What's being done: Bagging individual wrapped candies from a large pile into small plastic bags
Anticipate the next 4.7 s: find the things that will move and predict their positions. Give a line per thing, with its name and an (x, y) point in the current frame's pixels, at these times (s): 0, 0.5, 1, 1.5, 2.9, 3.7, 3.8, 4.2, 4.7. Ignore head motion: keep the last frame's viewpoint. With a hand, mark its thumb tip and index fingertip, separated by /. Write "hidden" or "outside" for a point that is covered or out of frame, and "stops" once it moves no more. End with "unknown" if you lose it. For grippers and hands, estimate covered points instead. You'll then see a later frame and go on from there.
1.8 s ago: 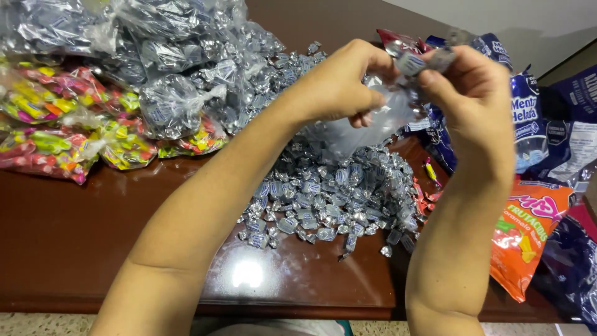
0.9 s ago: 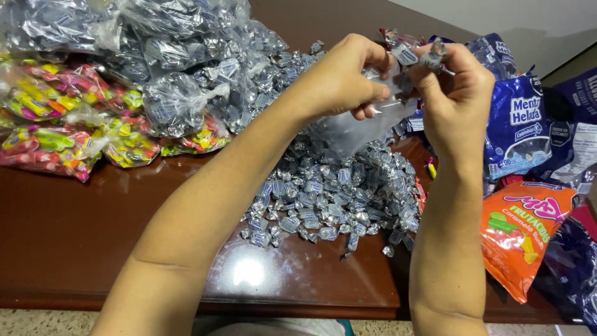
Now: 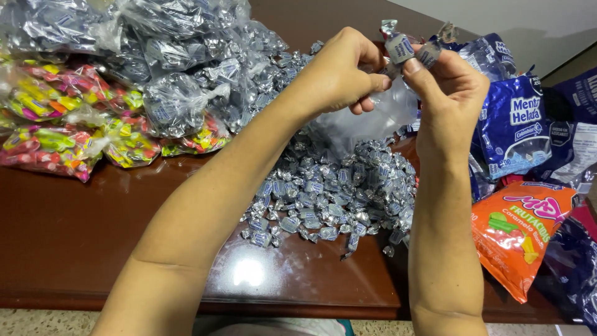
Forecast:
small clear plastic bag: (368, 118) (362, 112) (361, 109) (368, 105) (367, 124) (375, 110) (382, 103) (376, 104) (382, 117)
handful of silver-wrapped candies: (410, 52) (417, 66) hidden hidden hidden hidden hidden hidden hidden
handful of silver-wrapped candies: hidden hidden hidden hidden hidden hidden hidden (406, 135) (428, 74)
left hand: (390, 82)/(382, 90) (383, 85)/(388, 50) (379, 84)/(390, 51) (378, 82)/(386, 46) (390, 104)/(404, 72) (389, 92)/(399, 45) (394, 85)/(402, 37) (388, 82)/(397, 40) (394, 98)/(411, 61)
right hand: (407, 63)/(411, 46) (403, 78)/(403, 67) (404, 83)/(401, 75) (391, 136)/(387, 129) (393, 115)/(400, 85) (376, 150)/(388, 143) (378, 150)/(383, 136) (405, 128)/(406, 119) (432, 77)/(451, 60)

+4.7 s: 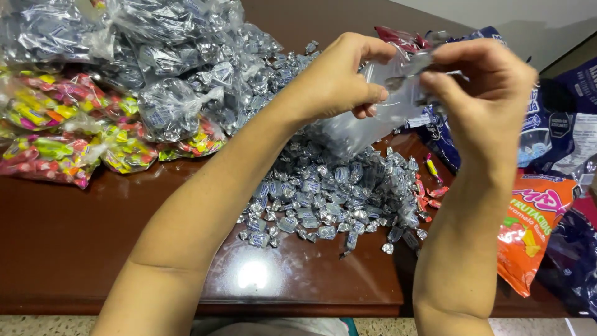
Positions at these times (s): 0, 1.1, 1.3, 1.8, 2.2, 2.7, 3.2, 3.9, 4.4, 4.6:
handful of silver-wrapped candies: hidden hidden hidden hidden (445, 82) (443, 66) hidden hidden hidden hidden
left hand: (384, 95)/(400, 56) (383, 99)/(401, 64) (377, 94)/(390, 50) (372, 87)/(385, 45) (376, 90)/(389, 47) (381, 101)/(402, 57) (375, 96)/(394, 52) (372, 91)/(392, 49) (381, 97)/(400, 56) (376, 96)/(394, 47)
right hand: (420, 72)/(438, 55) (423, 51)/(446, 35) (403, 76)/(411, 57) (366, 98)/(360, 86) (448, 77)/(456, 63) (428, 70)/(450, 44) (379, 113)/(388, 118) (384, 113)/(376, 109) (400, 79)/(424, 55) (421, 78)/(429, 64)

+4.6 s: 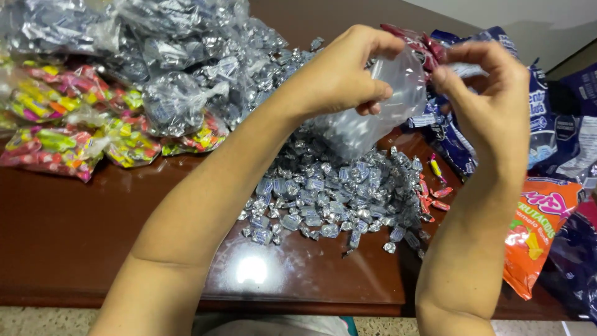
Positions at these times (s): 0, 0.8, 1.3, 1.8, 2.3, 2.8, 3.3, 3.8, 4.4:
handful of silver-wrapped candies: hidden hidden (464, 84) (448, 74) (427, 87) hidden hidden hidden hidden
handful of silver-wrapped candies: hidden hidden hidden hidden hidden hidden hidden (480, 55) (429, 66)
left hand: (385, 94)/(405, 45) (381, 90)/(403, 45) (384, 93)/(404, 46) (387, 95)/(409, 52) (392, 96)/(411, 60) (380, 88)/(400, 45) (378, 87)/(403, 48) (385, 95)/(405, 49) (384, 92)/(407, 54)
right hand: (431, 78)/(439, 63) (389, 150)/(387, 132) (463, 87)/(486, 66) (425, 75)/(462, 55) (406, 89)/(418, 64) (387, 134)/(392, 130) (385, 115)/(384, 110) (483, 47)/(518, 32) (423, 76)/(438, 47)

